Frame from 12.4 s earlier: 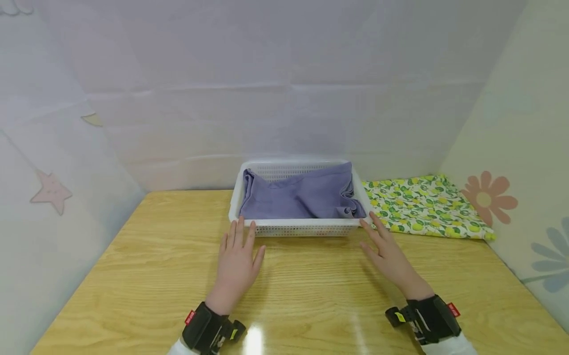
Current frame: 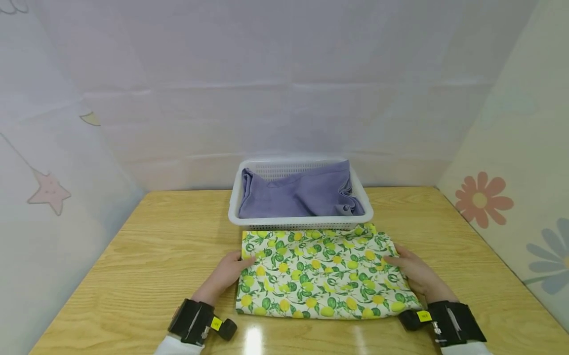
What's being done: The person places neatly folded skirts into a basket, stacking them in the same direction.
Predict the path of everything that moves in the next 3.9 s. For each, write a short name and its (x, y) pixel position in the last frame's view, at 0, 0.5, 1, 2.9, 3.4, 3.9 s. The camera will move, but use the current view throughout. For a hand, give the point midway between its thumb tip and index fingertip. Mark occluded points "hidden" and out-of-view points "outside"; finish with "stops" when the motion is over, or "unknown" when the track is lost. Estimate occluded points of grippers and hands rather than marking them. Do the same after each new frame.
folded lemon-print skirt: (324, 272) (322, 271) (324, 272) (315, 257) (314, 256) (313, 245)
left hand: (261, 260) (265, 259) (264, 259) (248, 234) (248, 231) (246, 227)

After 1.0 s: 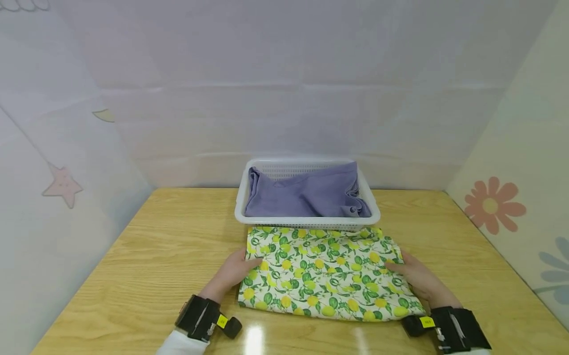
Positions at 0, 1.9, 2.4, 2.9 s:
folded lemon-print skirt: (326, 272) (318, 256) (317, 254) (316, 243)
left hand: (267, 256) (252, 229) (252, 226) (250, 222)

